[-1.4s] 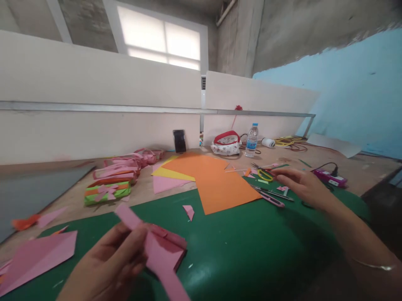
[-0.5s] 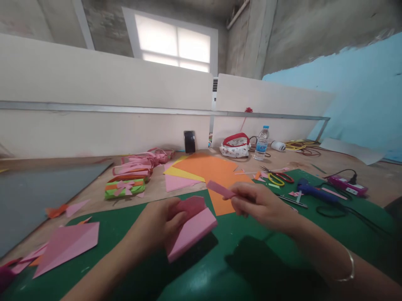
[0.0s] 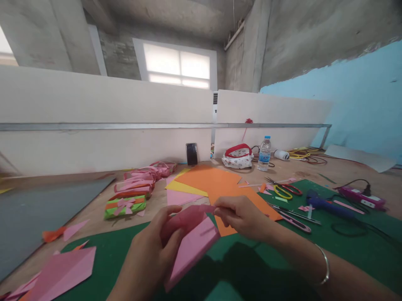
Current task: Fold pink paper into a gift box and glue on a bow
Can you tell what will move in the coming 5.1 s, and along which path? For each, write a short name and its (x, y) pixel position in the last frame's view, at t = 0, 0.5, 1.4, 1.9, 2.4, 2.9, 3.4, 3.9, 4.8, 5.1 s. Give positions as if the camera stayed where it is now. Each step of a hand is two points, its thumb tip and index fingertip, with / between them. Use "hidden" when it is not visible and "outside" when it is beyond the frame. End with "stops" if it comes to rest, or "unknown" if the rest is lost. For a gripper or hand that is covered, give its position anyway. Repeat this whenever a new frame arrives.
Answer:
folded pink paper box: (192, 243) (192, 247) (195, 249) (197, 252) (199, 255) (200, 256) (201, 258) stops
long pink paper strip: (211, 209) (213, 217) (214, 223) (215, 223) (219, 225) (219, 225) (221, 227) (224, 231) stops
left hand: (180, 225)/(183, 213) (183, 223)/(179, 201) (186, 228)/(187, 208) (190, 230)/(190, 210) (190, 236)/(193, 213) (189, 236)/(194, 214) (193, 239)/(199, 216) (195, 237)/(200, 218) (197, 240)/(200, 216) (199, 242)/(202, 218)
right hand: (215, 211)/(215, 219) (216, 217)/(221, 223) (215, 224)/(220, 229) (219, 227)/(218, 231) (225, 232)/(228, 235) (224, 231)/(220, 238) (226, 234)/(217, 240) (228, 236)/(224, 247) (227, 242)/(225, 247) (228, 243)/(227, 245)

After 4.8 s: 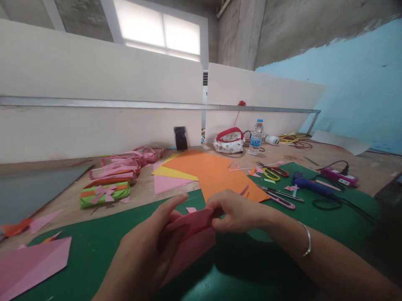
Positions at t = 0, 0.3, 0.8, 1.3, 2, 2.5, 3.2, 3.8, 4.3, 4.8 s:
folded pink paper box: (192, 239) (192, 240) (193, 240) (193, 240) (200, 240) (204, 224) (194, 217) stops
long pink paper strip: (210, 214) (211, 215) (210, 212) (211, 213) (248, 194) (253, 191) (223, 181) (220, 176) (219, 173) (200, 178)
left hand: (183, 225)/(186, 201) (185, 227)/(189, 203) (178, 223)/(184, 200) (180, 226)/(188, 201) (195, 224)/(197, 196) (200, 210)/(197, 180) (189, 204)/(183, 178) (190, 209)/(194, 207) (191, 211)/(195, 206) (194, 214)/(200, 209)
right hand: (216, 224)/(214, 229) (217, 225)/(215, 227) (213, 220)/(214, 225) (216, 222)/(211, 226) (210, 216)/(192, 203) (211, 207)/(195, 183) (212, 207)/(202, 207) (204, 199)/(198, 205) stops

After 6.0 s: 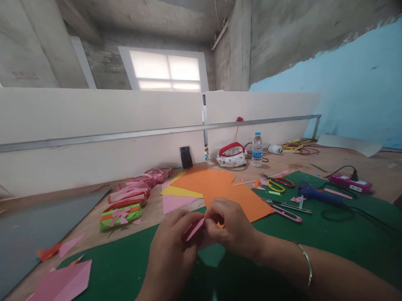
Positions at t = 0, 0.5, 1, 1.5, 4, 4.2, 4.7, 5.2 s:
folded pink paper box: (201, 234) (198, 237) (197, 228) (192, 204) (196, 264) (197, 269) (198, 280) (201, 280)
long pink paper strip: (197, 227) (192, 228) (189, 218) (163, 195) (203, 224) (203, 224) (204, 228) (210, 232)
pink-handled thread snips: (286, 214) (286, 214) (286, 214) (286, 214) (278, 207) (278, 207) (302, 211) (251, 226)
left hand: (197, 233)/(206, 223) (190, 236)/(197, 236) (192, 220)/(188, 200) (180, 201)/(183, 198) (203, 238)/(207, 235) (205, 240)/(210, 236) (205, 242)/(211, 239) (206, 252)/(216, 240)
right hand: (209, 223)/(210, 227) (203, 224)/(201, 230) (212, 212)/(208, 213) (214, 192)/(212, 198) (284, 213)/(283, 212) (287, 213)/(285, 215) (312, 219)/(308, 220) (254, 224)/(248, 232)

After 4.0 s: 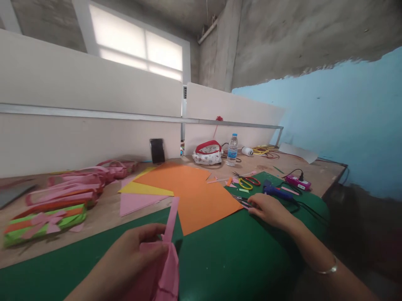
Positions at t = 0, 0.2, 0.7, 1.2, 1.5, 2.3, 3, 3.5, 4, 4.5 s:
blue hot glue gun: (278, 191) (278, 191) (278, 191) (278, 191) (278, 191) (278, 191) (278, 191) (276, 190) (263, 184) (224, 234)
folded pink paper box: (157, 273) (158, 278) (157, 292) (161, 291) (165, 295) (168, 298) (173, 296) (163, 282) outside outside
long pink paper strip: (170, 226) (170, 225) (171, 230) (178, 234) (182, 239) (185, 245) (184, 253) (178, 251) (180, 255) (176, 261)
pink-handled thread snips: (246, 204) (246, 204) (264, 207) (220, 224) (204, 232) (196, 237) (208, 224) (221, 220) stops
left hand: (169, 242)/(174, 237) (170, 244)/(177, 238) (170, 246)/(178, 241) (170, 257)/(183, 242) (170, 269)/(192, 238) (167, 279)/(194, 245) (169, 281)/(195, 246) (170, 267)/(183, 241) (162, 282)/(187, 245) (157, 285)/(187, 255)
right hand: (250, 209)/(249, 208) (253, 209)/(251, 211) (271, 213)/(268, 214) (225, 221)/(217, 230) (210, 226)/(203, 245) (200, 234)/(199, 254) (206, 224)/(206, 242) (273, 188)/(272, 182) (261, 196)/(258, 192) (225, 252)/(229, 255)

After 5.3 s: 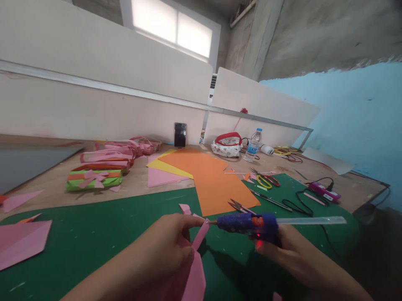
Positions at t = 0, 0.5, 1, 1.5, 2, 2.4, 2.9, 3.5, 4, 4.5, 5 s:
blue hot glue gun: (252, 226) (251, 224) (254, 227) (287, 184) (293, 193) stops
folded pink paper box: (189, 278) (190, 276) (189, 275) (191, 264) (192, 254) (195, 254) (191, 254) (187, 259) (187, 261) stops
long pink paper strip: (200, 237) (201, 238) (202, 235) (203, 223) (199, 204) (201, 202) (201, 212) (199, 224) (197, 229) (196, 228) (196, 226)
left hand: (184, 253)/(211, 228) (186, 253)/(210, 237) (186, 252)/(211, 227) (194, 234)/(208, 213) (199, 214)/(200, 214) (197, 218)/(199, 215) (205, 220)/(200, 223) (200, 234)/(201, 222) (195, 237)/(200, 219) (192, 239)/(200, 214) (192, 237)/(199, 213)
right hand: (253, 245)/(239, 232) (250, 241)/(239, 231) (253, 246)/(244, 240) (291, 191)/(287, 188) (200, 209)/(204, 205) (202, 213)/(202, 207) (204, 212)/(204, 211) (206, 216)/(197, 220) (203, 217)/(194, 225) (202, 217)/(192, 226) (200, 219)/(192, 229)

